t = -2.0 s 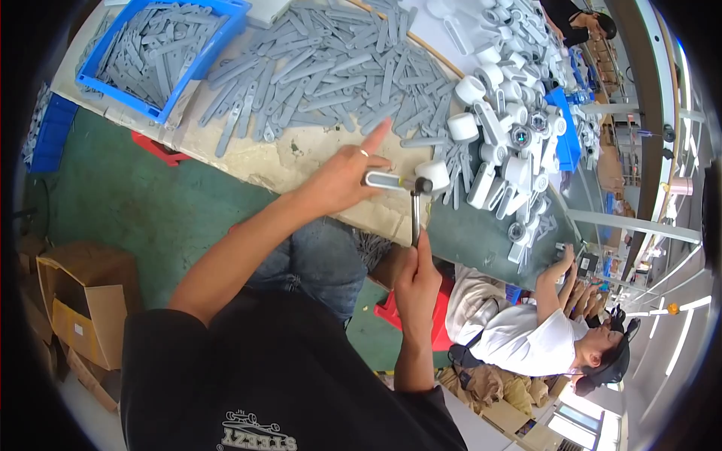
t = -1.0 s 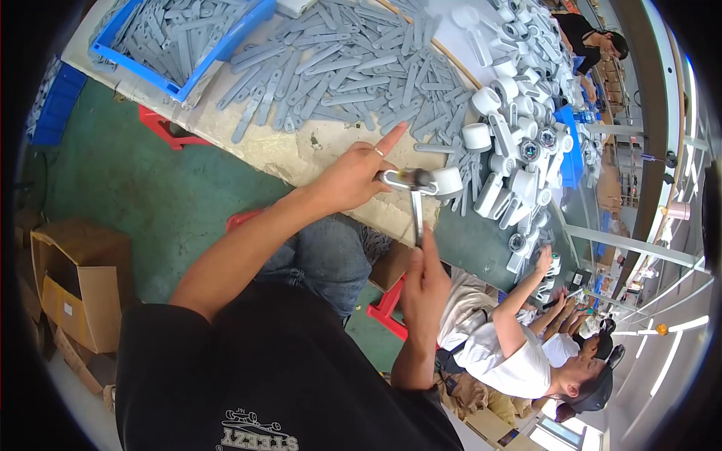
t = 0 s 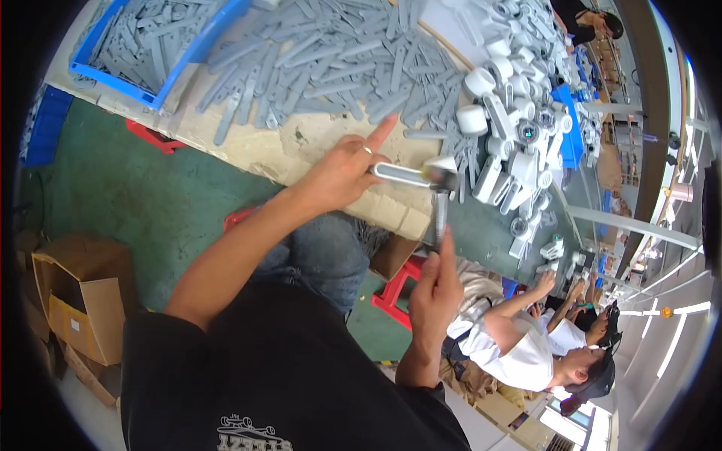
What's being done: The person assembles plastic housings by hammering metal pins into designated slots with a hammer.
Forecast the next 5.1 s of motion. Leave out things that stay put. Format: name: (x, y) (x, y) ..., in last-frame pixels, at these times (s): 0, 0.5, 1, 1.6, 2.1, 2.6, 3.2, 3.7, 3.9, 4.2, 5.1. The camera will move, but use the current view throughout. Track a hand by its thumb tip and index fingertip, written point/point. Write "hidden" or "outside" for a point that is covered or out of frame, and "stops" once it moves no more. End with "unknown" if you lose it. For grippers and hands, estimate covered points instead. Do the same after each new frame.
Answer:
small mallet with yellow tip: (441, 210) (423, 208) (473, 217) (454, 174) (444, 172) (424, 190) (424, 195) (443, 197) (424, 174) (400, 164) (476, 190)
white handheld fan housing: (413, 175) (411, 173) (419, 183) (381, 127) (351, 69) outside hidden hidden hidden hidden hidden
white handheld fan housing: (494, 106) (494, 106) (494, 106) (494, 106) (494, 106) (494, 106) (494, 106) (469, 131) (394, 170) (376, 174) (377, 168)
left hand: (381, 184)/(394, 119) (378, 178)/(392, 116) (372, 191)/(402, 179) (345, 144)/(346, 123) (307, 86)/(309, 74) outside (457, 54)/(477, 49) (419, 122)/(454, 107) (363, 153)/(395, 143) (347, 172)/(377, 161) (356, 168)/(377, 164)
right hand: (428, 257)/(444, 228) (419, 252)/(432, 225) (452, 243)/(466, 221) (440, 204)/(444, 186) (432, 202)/(434, 184) (415, 218)/(418, 201) (409, 215)/(423, 199) (411, 203)/(429, 189) (395, 195)/(416, 175) (382, 196)/(395, 180) (446, 204)/(440, 205)

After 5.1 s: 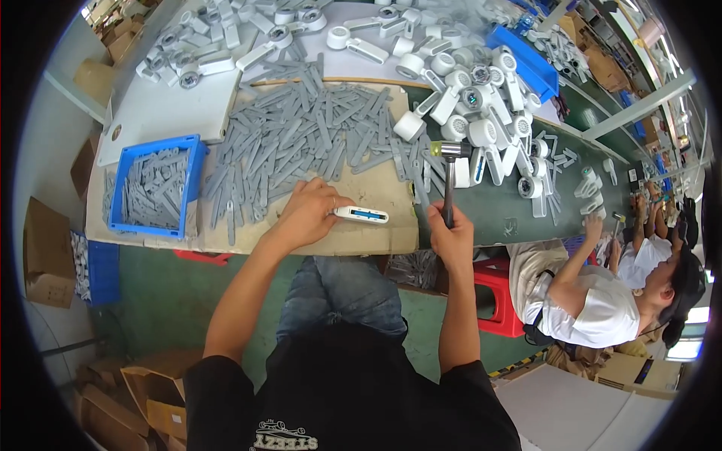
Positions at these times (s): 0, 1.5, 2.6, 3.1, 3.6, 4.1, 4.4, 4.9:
small mallet with yellow tip: (449, 180) (385, 181) (412, 227) (409, 233) (452, 222) (440, 221) (435, 220) (407, 228)
white handheld fan housing: (344, 212) (345, 212) (355, 210) (356, 211) (376, 204) (376, 208) stops
left hand: (336, 219)/(351, 207) (342, 220)/(350, 212) (348, 215)/(370, 209) (351, 216)/(369, 211) (348, 227)/(364, 221) (351, 225)/(362, 210) (348, 227)/(361, 211) (353, 228)/(340, 180)
right hand: (428, 208)/(425, 211) (380, 215)/(378, 209) (418, 264)/(420, 241) (416, 265)/(418, 241) (449, 270)/(451, 242) (434, 271)/(442, 245) (427, 266)/(430, 240) (413, 271)/(413, 243)

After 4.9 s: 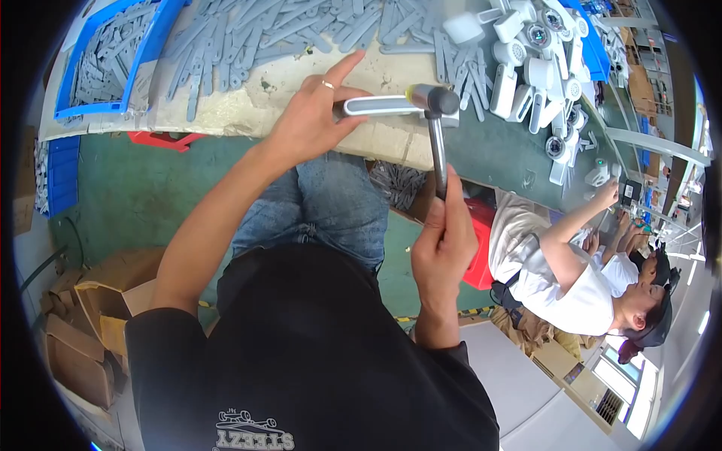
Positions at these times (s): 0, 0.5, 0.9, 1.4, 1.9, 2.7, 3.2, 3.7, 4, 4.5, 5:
small mallet with yellow tip: (437, 141) (390, 138) (452, 104) (419, 116) (422, 115) (438, 103) (449, 105) (443, 90) (499, 121) (482, 125) (456, 96)
white handheld fan housing: (399, 105) (408, 106) (340, 51) hidden hidden hidden hidden hidden hidden hidden hidden
white handheld fan housing: hidden hidden outside outside outside (348, 100) (341, 100) (354, 98) (354, 102) stops
gray plastic strip: (379, 105) (395, 106) (322, 59) hidden hidden hidden hidden hidden hidden hidden hidden
gray plastic strip: hidden hidden hidden hidden hidden hidden hidden (393, 112) (435, 113) (418, 120) (391, 99)
left hand: (360, 121)/(362, 57) (363, 121)/(361, 53) (294, 82)/(301, 53) unknown
right hand: (429, 196)/(440, 162) (410, 189)/(415, 156) (448, 147)/(450, 125) (421, 152)/(420, 136) (410, 147)/(423, 129) (419, 130)/(424, 118) (422, 127)/(432, 116) (406, 120)/(405, 115) (457, 134)/(453, 131) (441, 140)/(436, 138) (416, 121)/(415, 123)

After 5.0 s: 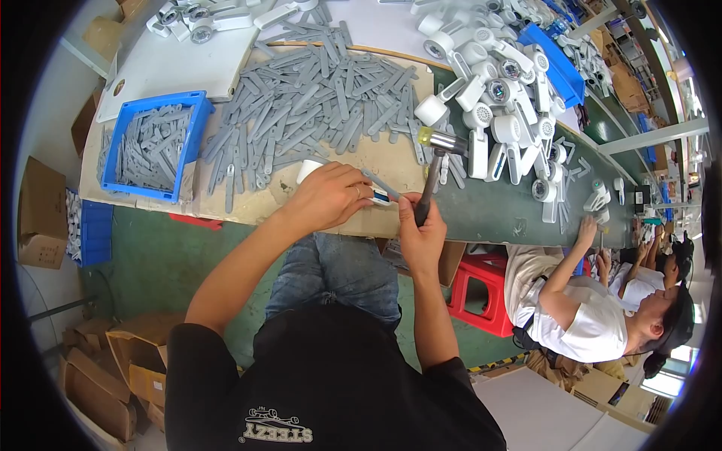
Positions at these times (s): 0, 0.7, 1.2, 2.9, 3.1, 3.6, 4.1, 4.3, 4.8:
small mallet with yellow tip: (433, 171) (472, 172) (404, 163) (432, 185) (417, 216) (409, 215) (456, 219) (438, 215) (440, 212)
white handheld fan housing: (352, 189) (356, 188) (348, 183) (360, 179) (359, 179) (360, 179) (396, 182) stops
gray plastic strip: (381, 185) (416, 180) (363, 187) (375, 186) (375, 185) (375, 186) (382, 189) stops
left hand: (367, 206)/(366, 196) (351, 198)/(361, 178) (344, 194)/(351, 167) (352, 190)/(373, 185) (355, 192)/(372, 188) (354, 192)/(373, 186) (354, 206)/(373, 203) (351, 202)/(369, 188) (355, 204)/(371, 191)
right hand: (403, 200)/(404, 201) (433, 197)/(431, 196) (387, 194)/(386, 190) (418, 221)/(421, 204) (422, 255)/(430, 230) (419, 254)/(424, 230) (450, 263)/(456, 235) (437, 261)/(444, 236) (428, 262)/(437, 236)

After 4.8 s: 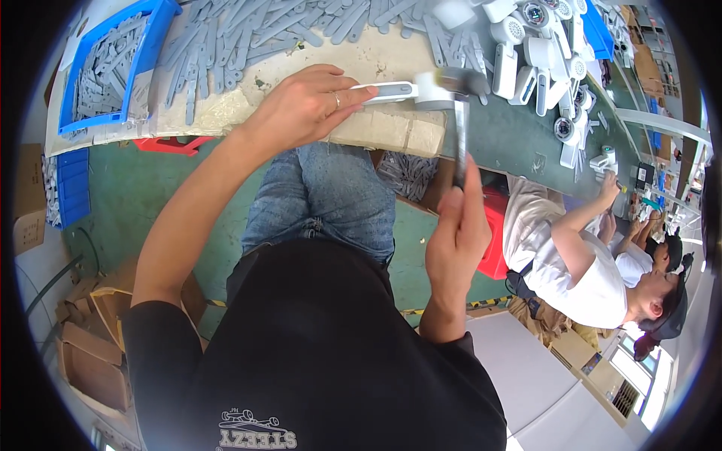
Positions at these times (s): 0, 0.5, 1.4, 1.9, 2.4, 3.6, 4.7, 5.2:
small mallet with yellow tip: (461, 127) (420, 131) (459, 100) (448, 99) (448, 119) (403, 81) (461, 84) (456, 85)
white handheld fan housing: (402, 91) (395, 96) (401, 93) outside hidden hidden hidden hidden
white handheld fan housing: outside outside outside outside outside (344, 100) (343, 92) (354, 94)
gray plastic strip: (385, 91) (369, 97) (385, 97) hidden hidden hidden hidden hidden
left hand: (353, 107)/(376, 91) (357, 110)/(354, 46) (354, 114)/(369, 90) outside outside (317, 60)/(309, 75) (364, 16)/(366, 9) (373, 86)/(379, 76)
right hand: (442, 187)/(455, 156) (430, 186)/(439, 150) (450, 156)/(456, 128) (446, 138)/(444, 121) (427, 143)/(443, 126) (390, 120)/(398, 95) (437, 109)/(437, 97) (417, 104)/(416, 95)

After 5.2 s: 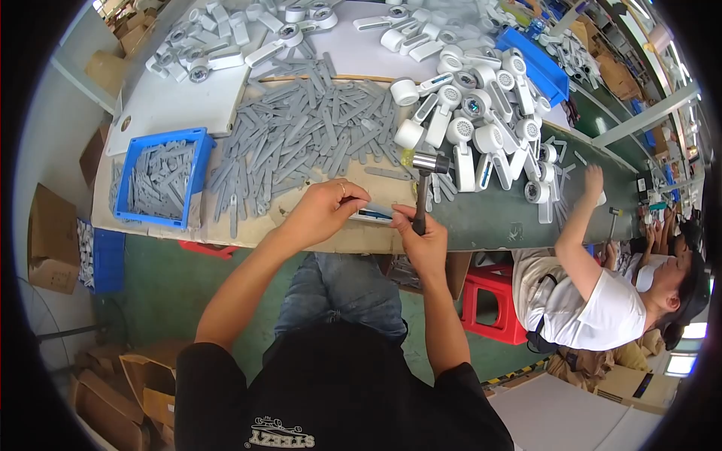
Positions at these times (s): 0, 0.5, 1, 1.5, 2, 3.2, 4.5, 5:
small mallet with yellow tip: (423, 192) (399, 197) (387, 187) (407, 180) (411, 234) (434, 230) (417, 235) (441, 235)
white handheld fan housing: (352, 212) (348, 212) (355, 213) (359, 212) (363, 209) (391, 208) stops
left hand: (359, 208)/(363, 199) (350, 223)/(355, 194) (349, 220)/(356, 214) (359, 218)/(376, 216) (359, 219)/(375, 213) (355, 222)/(369, 211) (357, 224)/(370, 213) (357, 226)/(368, 206)
right hand: (395, 215)/(395, 207) (389, 217)/(388, 210) (386, 217)/(387, 208) (389, 213)/(387, 208) (424, 271)/(426, 248) (438, 273)/(444, 247) (428, 279)/(433, 252) (427, 278)/(433, 250)

